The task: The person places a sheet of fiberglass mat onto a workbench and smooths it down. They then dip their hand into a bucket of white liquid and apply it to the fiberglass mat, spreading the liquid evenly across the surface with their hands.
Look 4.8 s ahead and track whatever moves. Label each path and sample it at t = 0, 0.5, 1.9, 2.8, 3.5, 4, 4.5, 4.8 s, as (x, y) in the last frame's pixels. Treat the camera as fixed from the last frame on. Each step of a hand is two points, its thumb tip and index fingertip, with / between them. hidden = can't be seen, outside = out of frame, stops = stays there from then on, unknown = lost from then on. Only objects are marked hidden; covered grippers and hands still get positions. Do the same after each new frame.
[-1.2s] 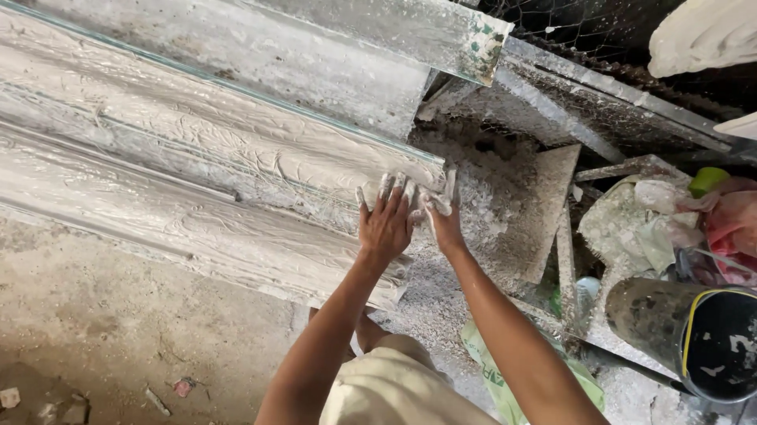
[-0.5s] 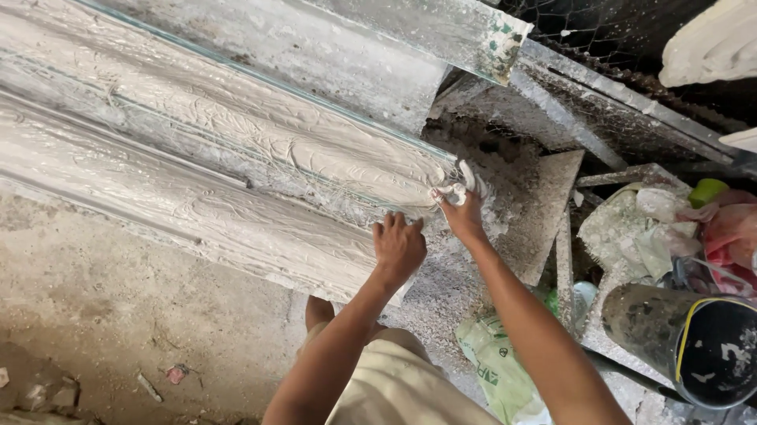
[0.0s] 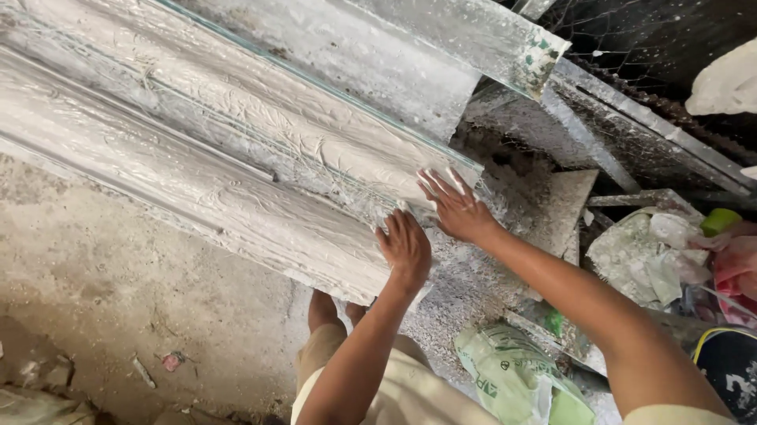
left hand: (413, 232)/(404, 216) (351, 184)/(340, 173) (258, 140)/(240, 125) (4, 33)/outside outside outside outside outside
right hand: (437, 213)/(424, 179) (355, 160)/(332, 128) (241, 120)/(220, 81) outside outside outside outside outside

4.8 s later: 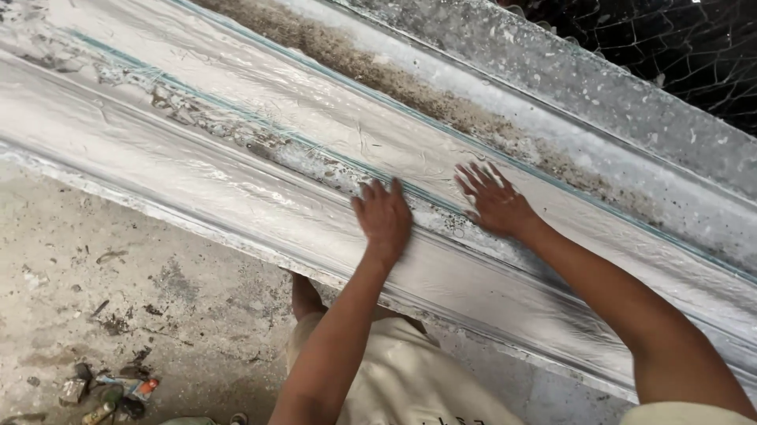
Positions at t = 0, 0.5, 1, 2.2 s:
left hand: (399, 198)/(395, 180) (367, 181)/(346, 155) (313, 134)/(313, 131) (297, 150)/(275, 130)
right hand: (462, 211)/(456, 173) (357, 151)/(339, 121) (322, 124)/(306, 88) (284, 124)/(264, 85)

